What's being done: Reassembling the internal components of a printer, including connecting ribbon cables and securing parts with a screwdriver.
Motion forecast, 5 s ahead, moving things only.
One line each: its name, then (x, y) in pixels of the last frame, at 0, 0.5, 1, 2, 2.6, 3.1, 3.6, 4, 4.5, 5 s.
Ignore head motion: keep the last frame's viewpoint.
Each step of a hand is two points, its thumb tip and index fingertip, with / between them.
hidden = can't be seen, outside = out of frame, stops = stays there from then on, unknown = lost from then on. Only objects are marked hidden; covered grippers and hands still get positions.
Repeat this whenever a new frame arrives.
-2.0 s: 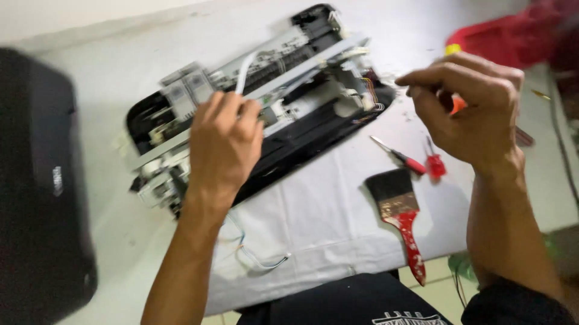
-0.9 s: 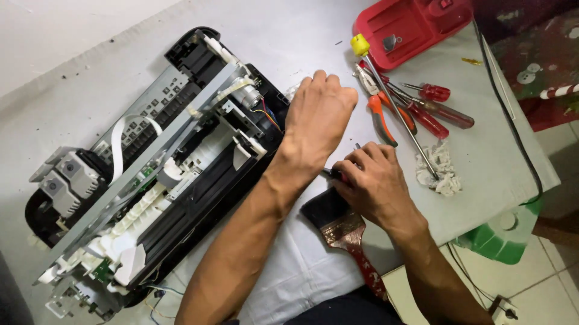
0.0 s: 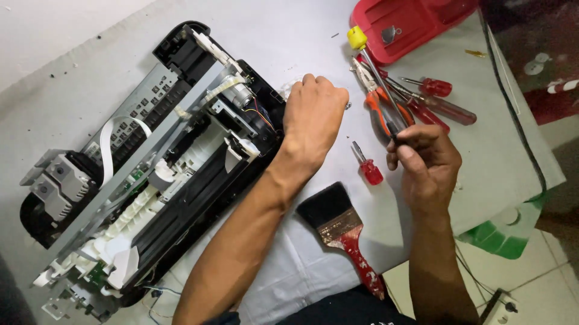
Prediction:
red and black handled screwdriver: (394, 135) (402, 143) (461, 204) (288, 291) (287, 274) (274, 268) (270, 274) (267, 275) stops
small metal screw: hidden hidden hidden (241, 251) (225, 253) (207, 262) (215, 252) (208, 256) (207, 255) (195, 260)
left hand: (322, 104)/(331, 107) (323, 107)/(330, 111) (296, 215)/(298, 208) (236, 255)/(239, 242) (222, 258)/(223, 244) (199, 264)/(218, 248) (206, 255)/(219, 227) (199, 254)/(223, 241) (198, 252)/(225, 242) (198, 278)/(229, 251)
right hand: (402, 149)/(401, 137) (404, 155)/(403, 138) (492, 263)/(485, 206) outside/(285, 321) (266, 303)/(286, 296) (253, 294)/(271, 289) (251, 294)/(263, 301) (248, 296)/(257, 301) (247, 301)/(256, 305) (246, 296)/(254, 303)

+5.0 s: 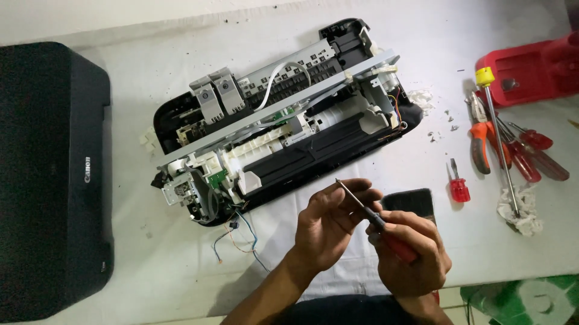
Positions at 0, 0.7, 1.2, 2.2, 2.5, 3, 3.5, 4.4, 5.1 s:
red and black handled screwdriver: (376, 220) (415, 135) (335, 91) (311, 85) (311, 85) (309, 85) (297, 90) (277, 82) (280, 85)
small metal screw: (337, 181) (341, 135) hidden hidden hidden hidden hidden hidden hidden
left hand: (341, 194)/(367, 184) (320, 183)/(310, 161) (329, 171)/(310, 137) (328, 168)/(305, 139) (329, 165)/(303, 138) (329, 167)/(302, 139) (330, 166)/(300, 142) (289, 107)/(278, 94) (303, 105)/(288, 93)
right hand: (373, 225)/(390, 228) (422, 136)/(447, 117) (338, 87)/(359, 58) (303, 87)/(311, 54) (301, 88)/(308, 53) (301, 91)/(306, 58) (287, 100)/(288, 68) (282, 72)/(262, 46) (274, 83)/(293, 72)

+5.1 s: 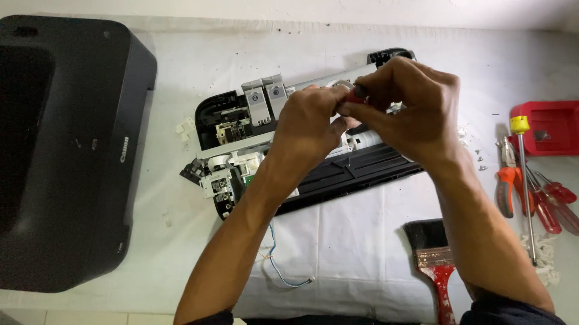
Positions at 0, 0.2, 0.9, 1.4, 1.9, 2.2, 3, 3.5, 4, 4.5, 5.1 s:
red and black handled screwdriver: (347, 103) (350, 105) (348, 106) (346, 98) (355, 103) (373, 102) (344, 112) (341, 113) (339, 113) (338, 114) hidden
left hand: (355, 123)/(345, 111) (346, 117)/(353, 118) (347, 114)/(356, 117) (338, 106)/(343, 115) (350, 117)/(365, 111) (355, 120)/(364, 111) (324, 123)/(342, 127) (318, 118)/(333, 123) (328, 116)/(343, 114) (323, 123)/(341, 125) (333, 137)/(343, 118)
right hand: (341, 100)/(365, 93) (340, 117)/(361, 72) (343, 113)/(353, 73) (333, 93)/(366, 94) (347, 98)/(362, 85) (354, 99)/(387, 97) (363, 59)/(358, 87) (320, 98)/(302, 115) (349, 56)/(335, 79) (376, 119)/(332, 97) (366, 111)/(387, 121)

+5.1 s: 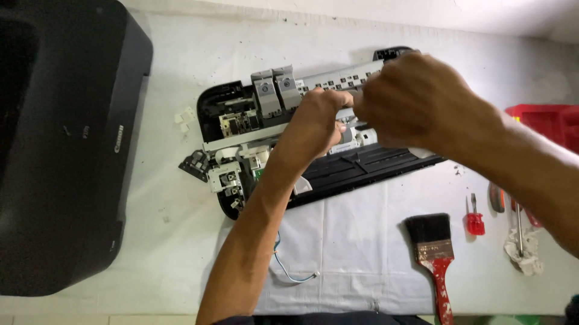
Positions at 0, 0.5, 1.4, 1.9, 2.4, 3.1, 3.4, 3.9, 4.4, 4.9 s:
red and black handled screwdriver: hidden hidden hidden hidden (358, 109) (356, 116) (362, 114) (408, 101) (405, 111) (404, 109)
left hand: (346, 130)/(356, 111) (338, 129)/(356, 109) (343, 124)/(351, 112) (341, 128)/(356, 104) (340, 126)/(352, 107) (326, 134)/(326, 137) (317, 127)/(327, 130) (332, 130)/(324, 142) (334, 122)/(334, 124) (343, 142)/(343, 123)
right hand: (387, 104)/(409, 115) (362, 117)/(358, 103) (375, 115)/(345, 109) (372, 115)/(372, 111) (359, 123)/(370, 78) (378, 115)/(393, 114) (382, 100)/(406, 117) (416, 95)/(444, 104) (410, 110)/(417, 105) (402, 117)/(406, 100)

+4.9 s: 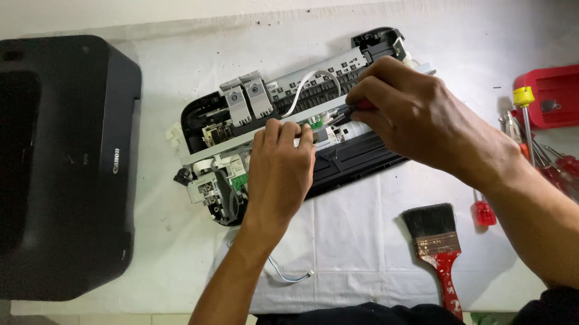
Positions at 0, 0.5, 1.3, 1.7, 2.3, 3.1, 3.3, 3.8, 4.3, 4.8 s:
red and black handled screwdriver: (353, 107) (339, 107) (322, 110) (328, 102) (324, 101) (318, 100) (320, 99) (339, 94) (513, 90) (480, 96)
left hand: (311, 145)/(307, 125) (324, 158)/(305, 133) (323, 157)/(305, 133) (316, 155)/(306, 140) (306, 113)/(299, 91) (319, 116)/(329, 99) (305, 118)/(327, 95) (339, 123)/(335, 91) (398, 170)/(396, 151) (396, 176)/(395, 153)
right hand: (353, 115)/(352, 98) (335, 113)/(333, 98) (312, 95)/(293, 94) (324, 87)/(312, 56) (332, 90)/(291, 83) (304, 107)/(288, 94) (299, 109)/(299, 87) (318, 102)/(335, 85) (516, 110)/(521, 104) (508, 126)/(511, 114)

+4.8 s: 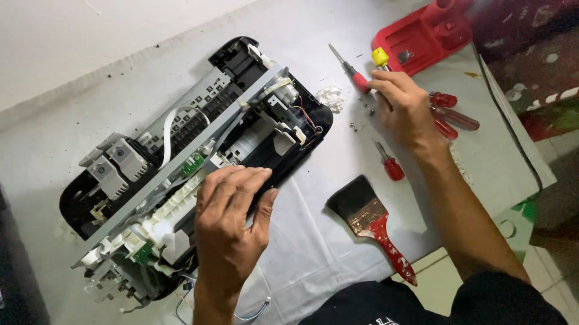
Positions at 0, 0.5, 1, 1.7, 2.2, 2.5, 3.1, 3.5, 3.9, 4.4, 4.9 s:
long screwdriver with yellow cap: (388, 72) (413, 111) (414, 113) (409, 105) (409, 110) (425, 93) (207, 89) (191, 85) (147, 91) (119, 97) (70, 107)
left hand: (276, 190)/(266, 169) (294, 194)/(289, 177) (289, 191)/(286, 178) (291, 193)/(289, 183) (289, 194)/(288, 182) (268, 199)/(263, 188) (193, 178)/(172, 157) (198, 175)/(172, 150) (148, 175)/(150, 152) (95, 168)/(53, 129) (37, 122)/(10, 107)
right hand: (372, 91)/(369, 80) (412, 134)/(415, 123) (417, 147)/(411, 136) (410, 135)/(412, 121) (416, 132)/(424, 122) (447, 129)/(448, 119) (192, 125)/(182, 128) (180, 120)/(173, 126) (156, 136)/(142, 137) (144, 131)/(145, 148) (152, 144)/(158, 143)

